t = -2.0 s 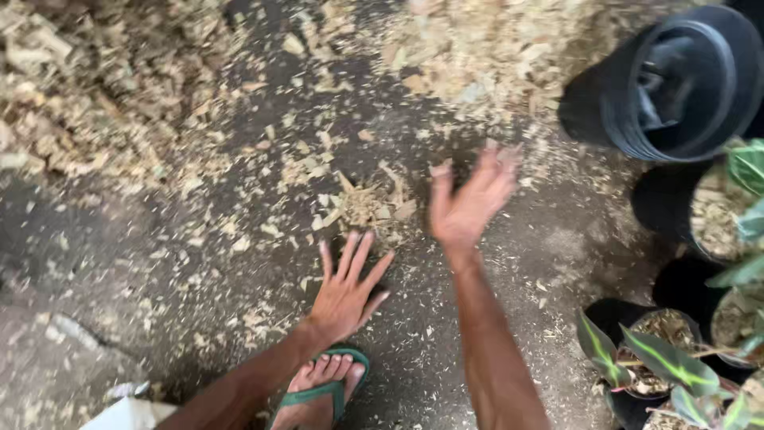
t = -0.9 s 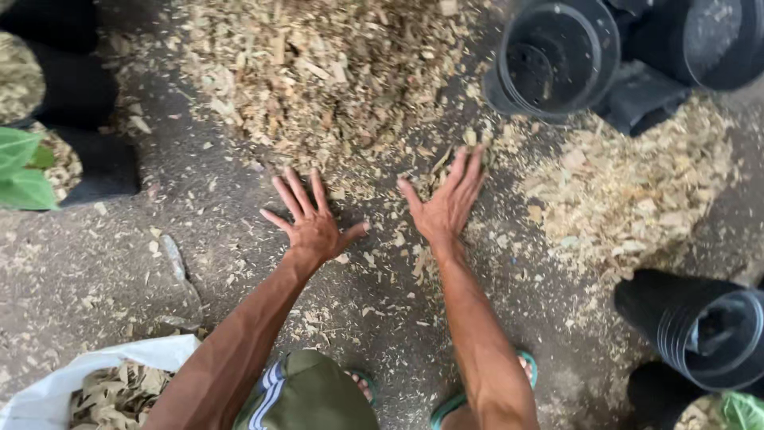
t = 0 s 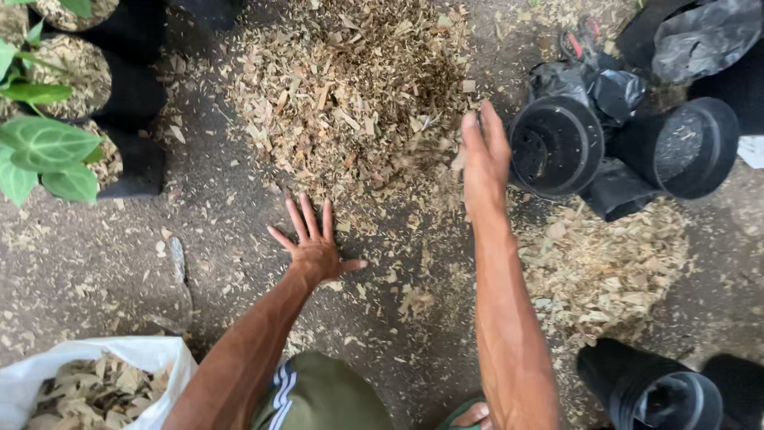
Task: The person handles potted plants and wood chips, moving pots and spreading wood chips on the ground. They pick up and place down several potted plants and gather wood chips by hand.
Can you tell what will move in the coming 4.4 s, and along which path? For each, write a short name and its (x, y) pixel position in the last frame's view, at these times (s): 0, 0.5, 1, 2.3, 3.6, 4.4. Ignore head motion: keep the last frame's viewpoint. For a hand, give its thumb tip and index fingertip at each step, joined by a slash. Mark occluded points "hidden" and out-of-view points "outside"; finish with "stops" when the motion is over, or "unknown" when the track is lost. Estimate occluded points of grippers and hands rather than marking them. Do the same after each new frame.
left hand: (368, 266)/(328, 204) (388, 192)/(369, 212) (434, 164)/(432, 176) outside unknown
right hand: (485, 117)/(482, 106) (494, 178)/(477, 147) (499, 198)/(485, 190) outside unknown

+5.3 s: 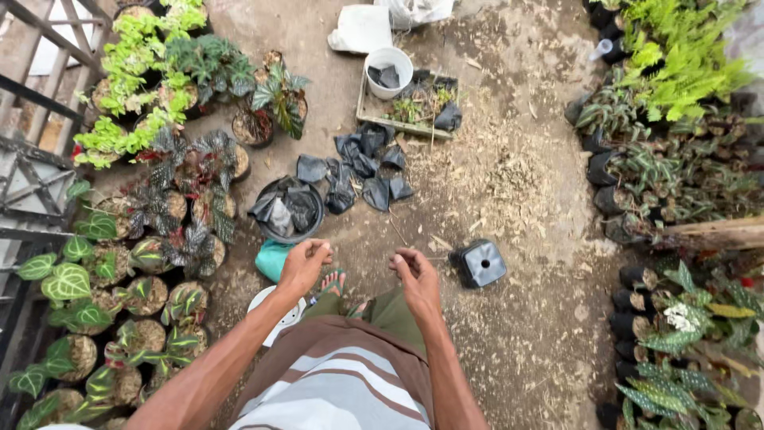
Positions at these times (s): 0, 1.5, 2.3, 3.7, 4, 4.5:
potted begonia with green and yellowish leaves: (284, 100) (284, 100) (284, 100) (312, 94) (310, 95) (323, 89)
left hand: (326, 246)/(328, 246) (328, 191)/(330, 191) (303, 136)/(303, 135) (268, 138)/(266, 153) (263, 140)/(257, 153) (271, 139)/(277, 142)
right hand: (398, 259)/(396, 251) (353, 149)/(351, 150) (301, 108)/(307, 105) (334, 106)/(332, 107) (333, 105)/(330, 107) (345, 99)/(346, 104)

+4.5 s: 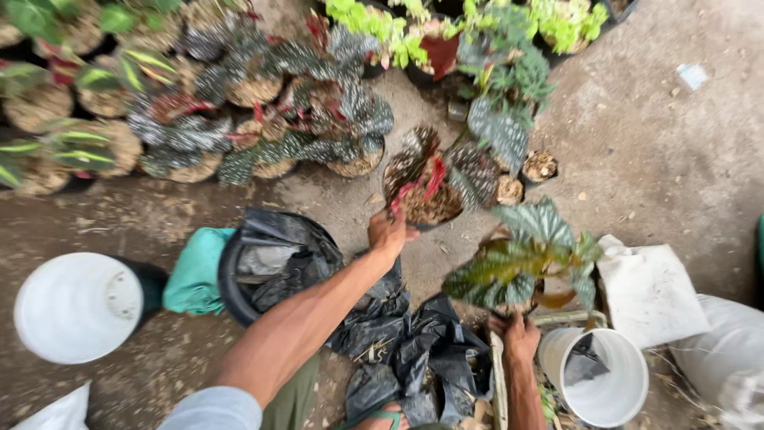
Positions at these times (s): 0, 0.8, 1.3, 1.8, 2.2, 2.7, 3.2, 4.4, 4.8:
potted begonia with dark white-spotted and red leaves: (432, 183) outside hidden hidden hidden hidden hidden outside outside
potted begonia with green and yellowish leaves: (521, 269) outside hidden hidden hidden hidden hidden outside outside
left hand: (405, 202)/(406, 211) outside outside unknown
right hand: (517, 303)/(509, 303) outside outside unknown

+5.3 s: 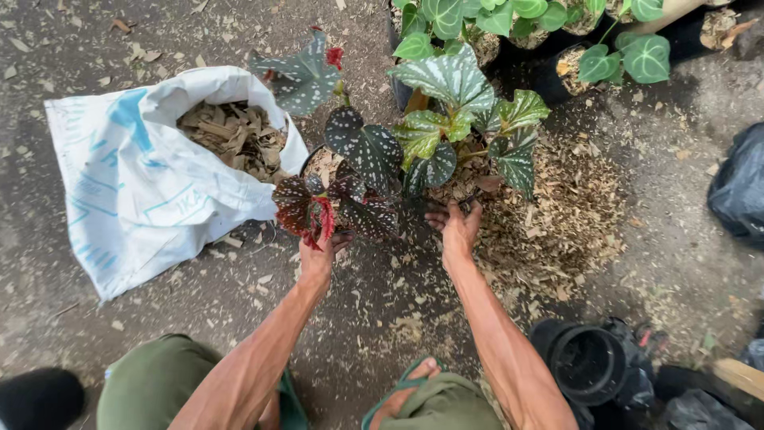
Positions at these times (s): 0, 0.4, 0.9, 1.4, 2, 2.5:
potted begonia with dark white-spotted and red leaves: (339, 182) (359, 188) stops
potted begonia with green and yellowish leaves: (462, 149) (441, 138) stops
empty white plastic pot with drainage holes: outside outside outside outside outside (60, 301)
left hand: (329, 213)/(334, 212) (342, 220)/(342, 208) (303, 235)/(301, 233) (148, 228)/(137, 227) (59, 344)/(73, 347) (162, 266)/(167, 278)
right hand: (453, 193)/(472, 185) (430, 212)/(425, 207) (311, 248)/(312, 250) (180, 263)/(187, 260) (139, 300)/(146, 296) (191, 243)/(199, 232)

